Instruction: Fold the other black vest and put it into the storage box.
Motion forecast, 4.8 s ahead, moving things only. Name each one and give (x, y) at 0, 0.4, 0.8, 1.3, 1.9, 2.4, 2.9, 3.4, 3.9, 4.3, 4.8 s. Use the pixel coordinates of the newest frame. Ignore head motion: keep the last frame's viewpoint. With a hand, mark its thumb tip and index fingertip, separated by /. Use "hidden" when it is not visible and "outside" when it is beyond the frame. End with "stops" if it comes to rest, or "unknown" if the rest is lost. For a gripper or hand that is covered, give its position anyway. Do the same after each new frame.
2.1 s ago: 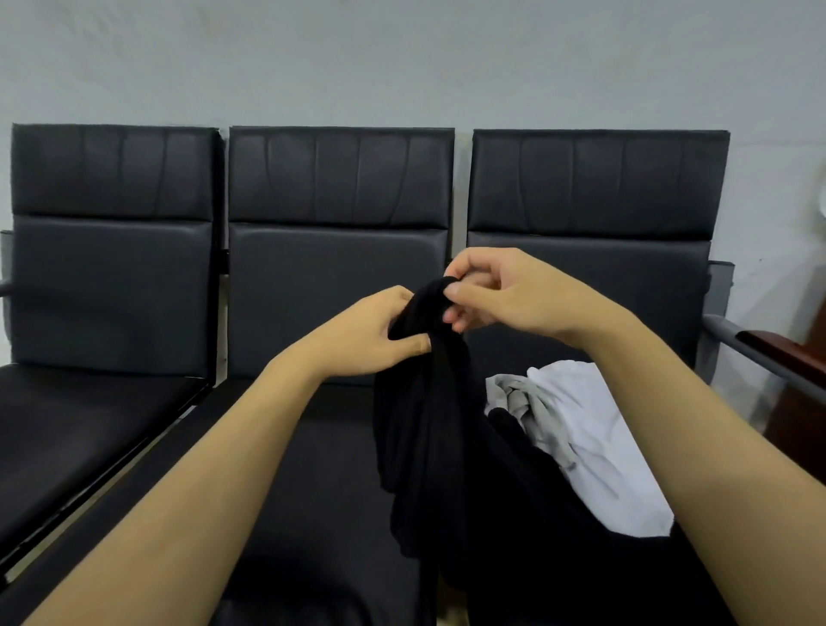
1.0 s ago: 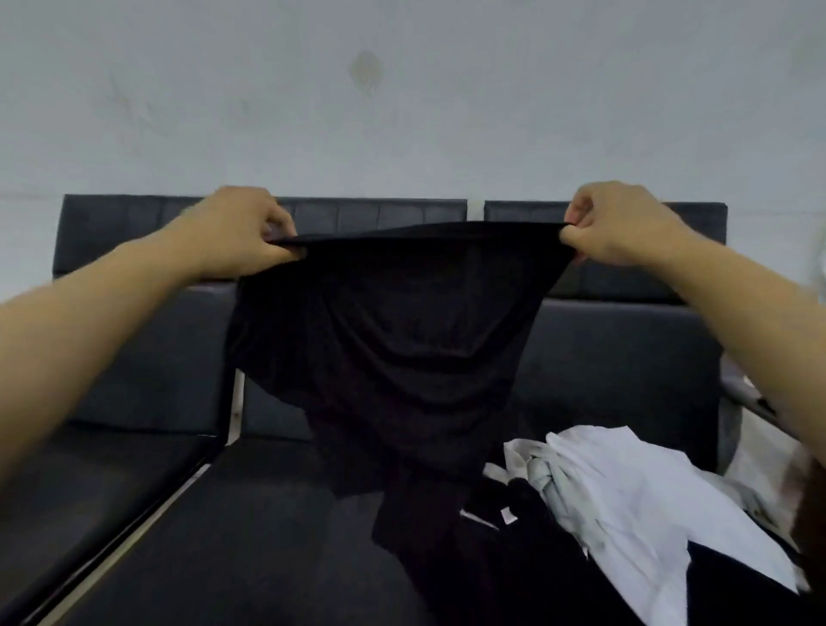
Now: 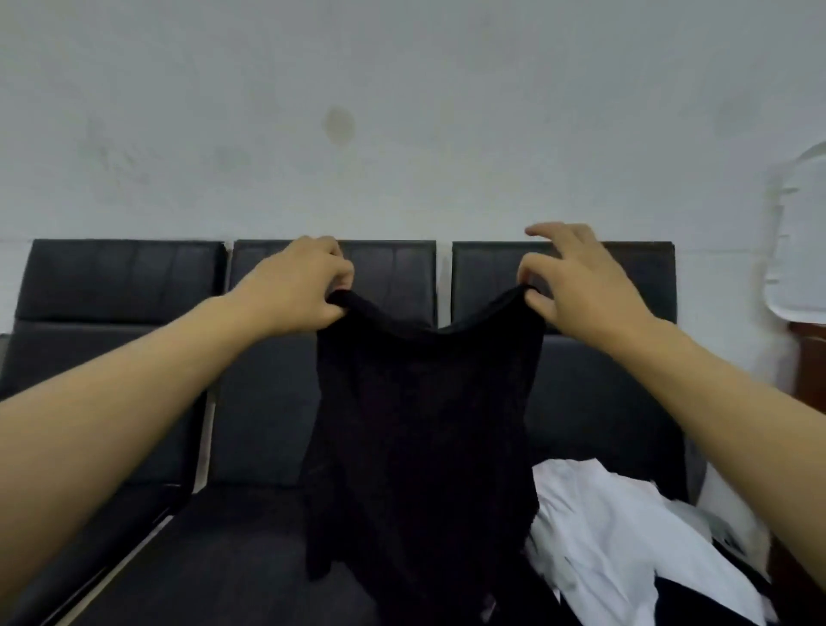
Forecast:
black vest: (419, 458) (413, 545) outside outside outside outside outside outside (387, 555) (428, 571) (369, 568)
black garment with straps: (529, 596) (529, 596) (529, 596) (529, 596) outside (532, 623) outside outside stops
left hand: (347, 312)/(336, 305) (325, 469)/(279, 462) outside (373, 618)/(369, 588) outside (368, 510)/(358, 506) (332, 549)/(322, 550) (365, 443)/(355, 442) (354, 364)/(348, 368) (402, 389)/(416, 371) (311, 323)/(318, 313)
right hand: (536, 298)/(537, 290) (536, 428)/(541, 421) outside (466, 585)/(473, 543) outside/(462, 598) (521, 507)/(524, 509) (505, 529)/(522, 541) (451, 538)/(454, 500) (441, 398)/(440, 416) (437, 394)/(437, 419) (460, 439)/(465, 449)

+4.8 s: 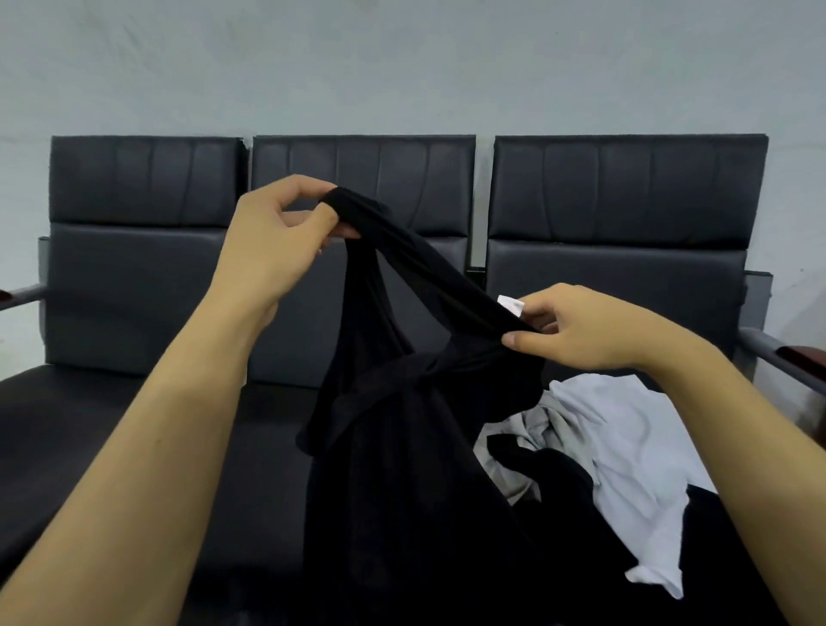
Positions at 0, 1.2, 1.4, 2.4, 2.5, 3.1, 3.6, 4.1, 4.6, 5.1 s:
black vest: (407, 452) (432, 434) (440, 453) (435, 272) (435, 217) (449, 145) (474, 223) (458, 412) (471, 442) (444, 443)
left hand: (342, 201)/(350, 191) (384, 228)/(390, 180) (378, 255)/(394, 205) outside outside outside outside (454, 180)/(452, 173) (464, 243)/(462, 235) (437, 224)/(428, 215)
right hand: (502, 338)/(507, 349) (507, 401)/(487, 396) (534, 403)/(505, 397) (586, 20)/(592, 31) outside outside outside (527, 188)/(509, 193) (473, 223)/(453, 209) (493, 218)/(455, 278)

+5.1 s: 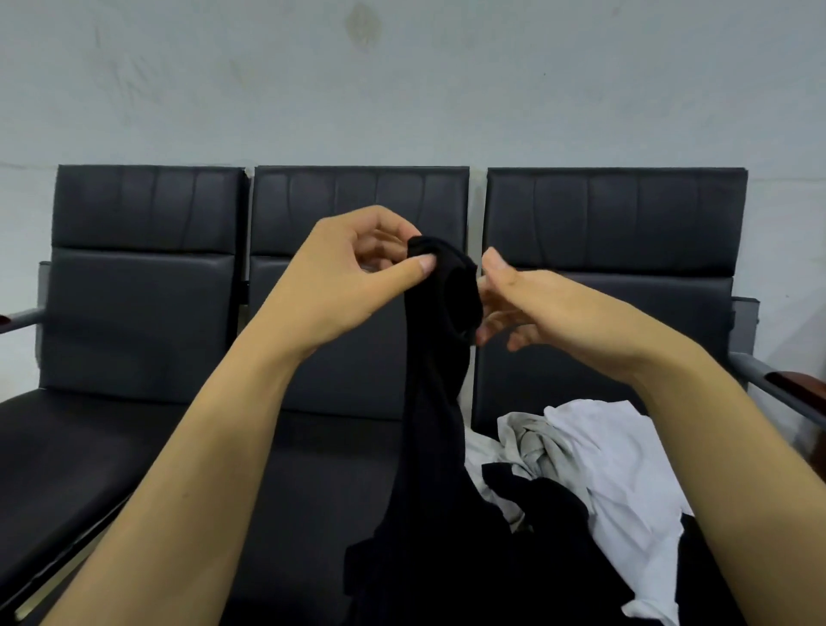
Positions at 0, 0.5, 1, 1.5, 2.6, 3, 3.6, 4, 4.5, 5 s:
black vest: (436, 478) (455, 427) (485, 282) (478, 173) (478, 258) (450, 254) (451, 349) (459, 430) (456, 410) (444, 413)
left hand: (429, 263)/(421, 254) (397, 213)/(385, 217) outside (442, 240)/(469, 192) (332, 252)/(339, 243) (330, 205)/(345, 150) (385, 320)/(374, 319) (383, 301)/(357, 274) (418, 301)/(380, 265) (377, 300)/(347, 273)
right hand: (481, 259)/(446, 313) (515, 239)/(506, 274) outside/(450, 34) outside outside outside (551, 18)/(555, 6) (507, 294)/(519, 290) (527, 354)/(489, 348) (528, 340)/(509, 281)

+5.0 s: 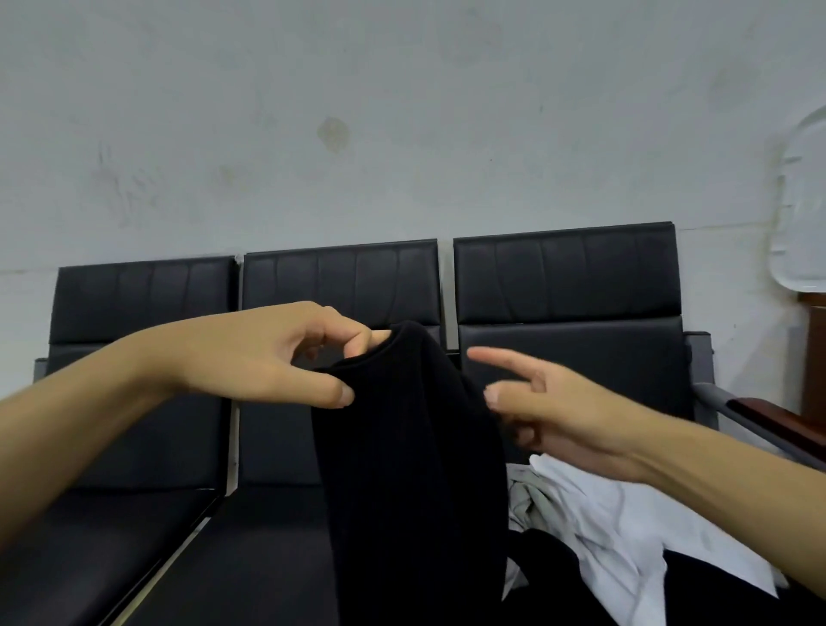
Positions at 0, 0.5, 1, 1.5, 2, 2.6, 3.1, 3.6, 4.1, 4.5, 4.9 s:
black vest: (416, 484) (432, 497) (355, 512) (300, 558) outside outside outside outside outside (316, 624) outside
left hand: (351, 397)/(325, 378) (308, 393)/(306, 398) (289, 355)/(303, 348) (196, 489)/(207, 454) outside outside/(256, 615) (264, 576)/(255, 573) outside outside (249, 619)/(250, 622) outside
right hand: (483, 409)/(465, 357) (519, 345)/(491, 318) (445, 367)/(432, 374) (401, 476)/(407, 464) outside/(395, 625) (360, 604)/(369, 571) (366, 538)/(377, 537) outside (376, 608)/(376, 614) (366, 560)/(373, 563) (341, 596)/(375, 583)

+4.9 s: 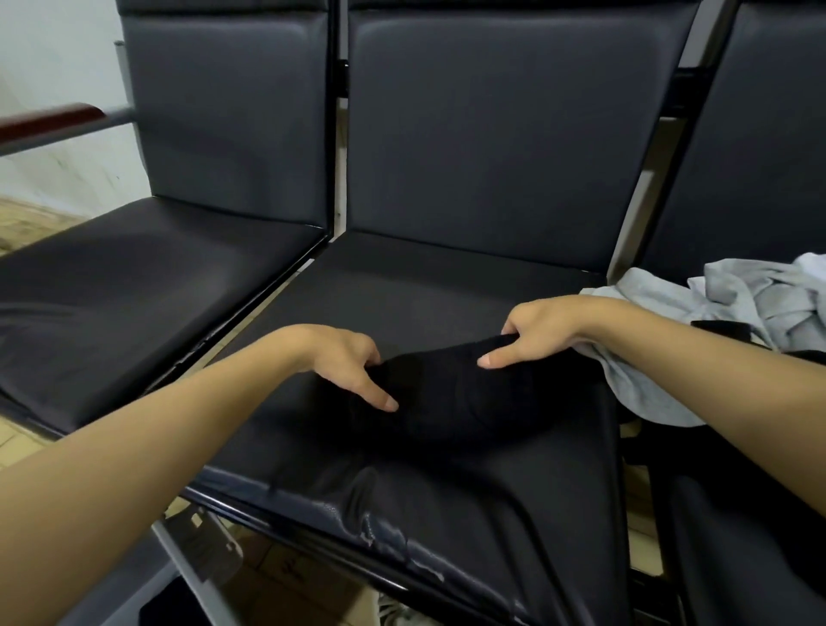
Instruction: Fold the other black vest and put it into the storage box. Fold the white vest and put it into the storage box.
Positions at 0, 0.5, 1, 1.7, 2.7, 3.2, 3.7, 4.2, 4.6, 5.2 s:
black vest: (452, 394) (346, 422) outside outside outside outside outside hidden hidden hidden
white vest: (813, 266) (813, 266) (813, 266) (813, 266) (813, 266) (813, 266) (813, 266) (813, 266) (813, 266) outside
left hand: (396, 404)/(376, 388) (271, 394)/(285, 366) outside outside outside outside/(97, 618) (95, 619)/(102, 568) (464, 376)/(444, 323) (696, 413)/(687, 397) (654, 410)/(665, 382)
right hand: (477, 360)/(511, 357) (439, 436)/(435, 438) (148, 602)/(137, 559) outside/(26, 603) outside outside/(166, 622) outside/(239, 580) (776, 402)/(718, 341) outside outside

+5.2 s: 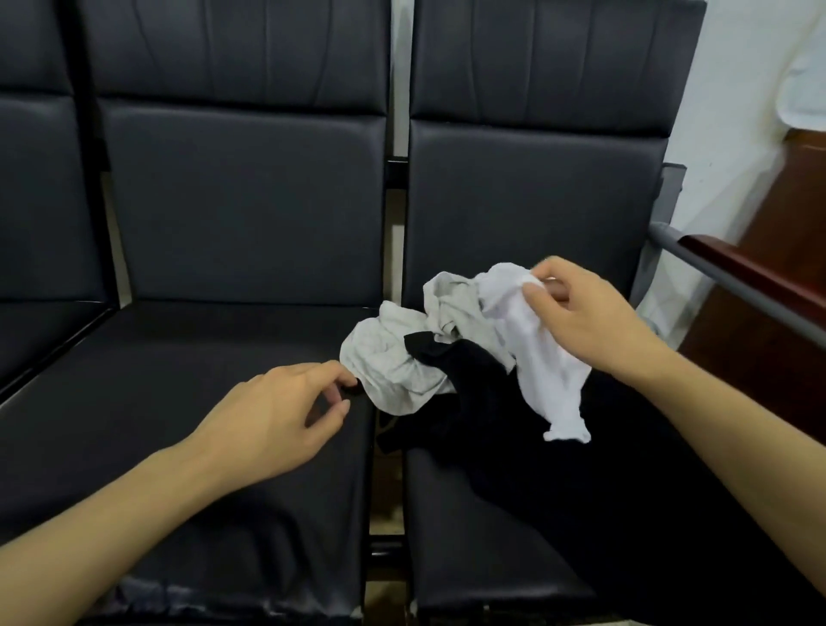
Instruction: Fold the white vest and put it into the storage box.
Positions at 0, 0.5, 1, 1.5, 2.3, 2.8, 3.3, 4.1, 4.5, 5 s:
white vest: (542, 342) (480, 407) (386, 314) (370, 217) (333, 306) (360, 297) (333, 279) (382, 285) (365, 271) (228, 247)
left hand: (351, 402)/(362, 380) (373, 340)/(395, 340) (222, 199)/(257, 185) (193, 11)/outside (288, 62)/(287, 34) (350, 104)/(353, 110) (280, 110)/(247, 91) (389, 214)/(403, 163) (382, 56)/(364, 51) outside
right hand: (527, 285)/(526, 297) (400, 368)/(395, 343) (478, 256)/(486, 285) (492, 24)/(490, 49) (317, 183)/(332, 209) (354, 7)/(360, 43) (356, 115)/(372, 152) outside/(411, 41) (392, 9)/(392, 97) (212, 87)/(306, 157)

